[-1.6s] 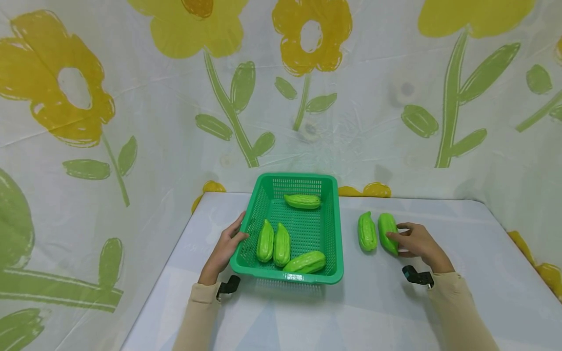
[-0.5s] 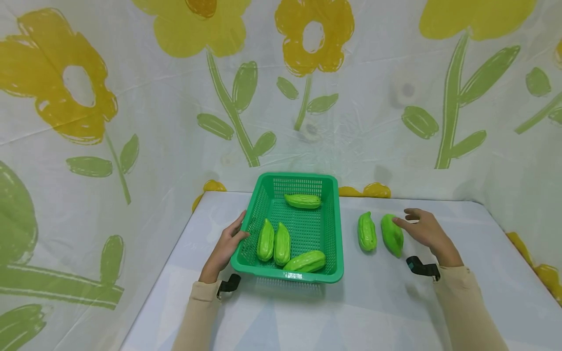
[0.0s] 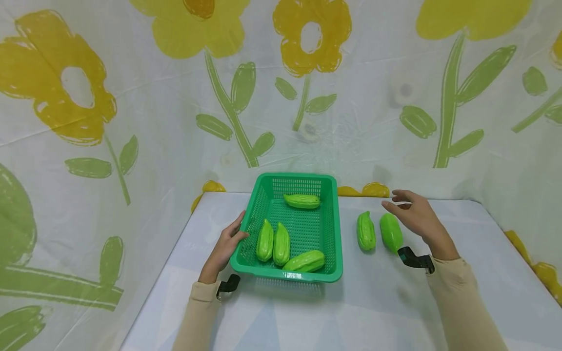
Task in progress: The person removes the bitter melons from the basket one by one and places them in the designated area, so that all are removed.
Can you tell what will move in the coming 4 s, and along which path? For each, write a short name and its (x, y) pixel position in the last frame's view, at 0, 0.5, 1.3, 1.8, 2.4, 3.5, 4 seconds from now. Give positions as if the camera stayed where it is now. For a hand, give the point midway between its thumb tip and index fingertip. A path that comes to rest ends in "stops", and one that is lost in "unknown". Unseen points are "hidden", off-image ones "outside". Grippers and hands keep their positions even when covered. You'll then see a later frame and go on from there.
right hand: (387, 197) (361, 188) (314, 193) (294, 202) (287, 215) (282, 230) (280, 235)

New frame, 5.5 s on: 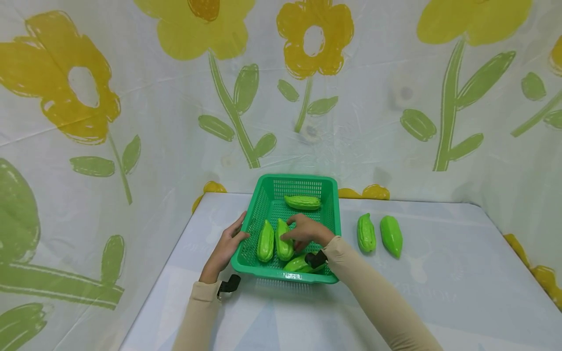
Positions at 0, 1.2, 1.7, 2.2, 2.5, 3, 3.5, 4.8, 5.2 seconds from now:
green bitter melon: (284, 240) (294, 232) (301, 226) (310, 223) (316, 218) (332, 211) (356, 208) (413, 216) (417, 224)
right hand: (282, 231) (292, 223) (300, 218) (310, 213) (316, 210) (334, 203) (359, 201) (419, 211) (424, 220)

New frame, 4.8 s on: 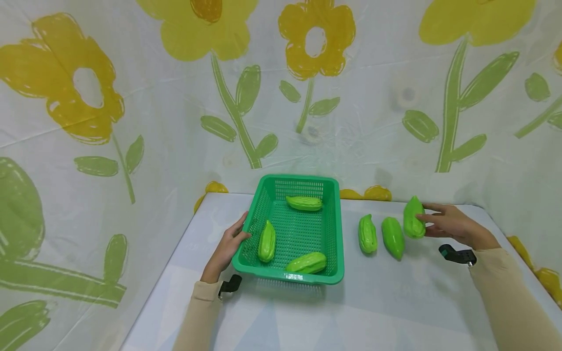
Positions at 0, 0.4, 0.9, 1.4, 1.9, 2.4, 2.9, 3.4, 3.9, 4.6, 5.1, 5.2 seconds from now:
green bitter melon: (414, 217) (419, 225) (420, 234) (421, 238) stops
right hand: (421, 212) (426, 222) (428, 230) (429, 233) (428, 233) (430, 232) (428, 212) (385, 198) (343, 210) (302, 243) (299, 257) (298, 258)

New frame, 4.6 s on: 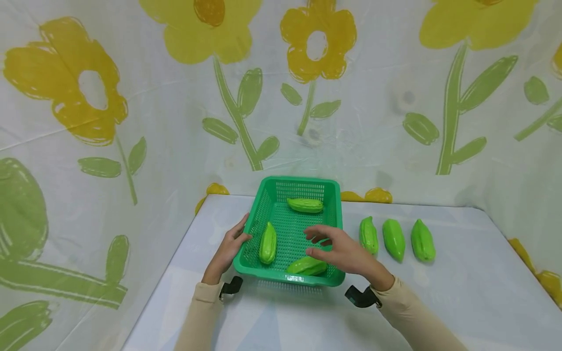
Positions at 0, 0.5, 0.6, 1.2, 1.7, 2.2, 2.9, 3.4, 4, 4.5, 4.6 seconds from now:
green bitter melon: (306, 266) (306, 266) (306, 266) (305, 264) (304, 265) (303, 266) (298, 258) (297, 255) (301, 249) (309, 244) (311, 244)
right hand: (304, 244) (300, 258) (300, 260) (303, 266) (304, 266) (307, 266) (301, 261) (297, 259) (302, 250) (310, 243) (311, 243)

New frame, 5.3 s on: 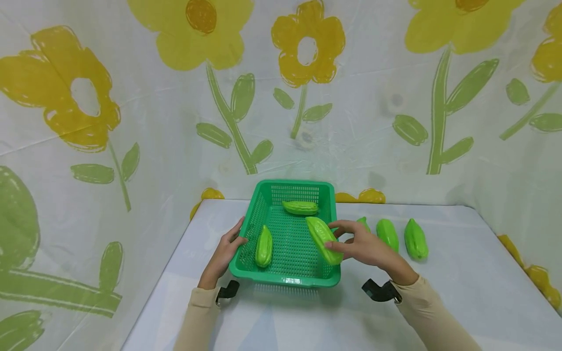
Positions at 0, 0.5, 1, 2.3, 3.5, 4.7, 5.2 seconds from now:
green bitter melon: (324, 241) (344, 240) (359, 243) (370, 270) (370, 278) stops
right hand: (325, 238) (344, 236) (360, 241) (372, 269) (373, 276) stops

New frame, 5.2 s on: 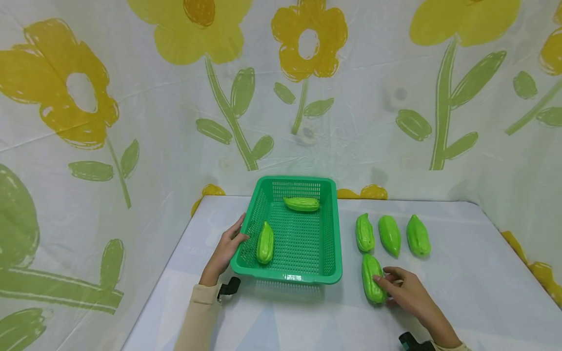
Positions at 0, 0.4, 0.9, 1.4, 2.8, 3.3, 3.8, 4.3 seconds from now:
right hand: (378, 274) (384, 265) (380, 245) (355, 224) (284, 210) (278, 218) (271, 227) (263, 239)

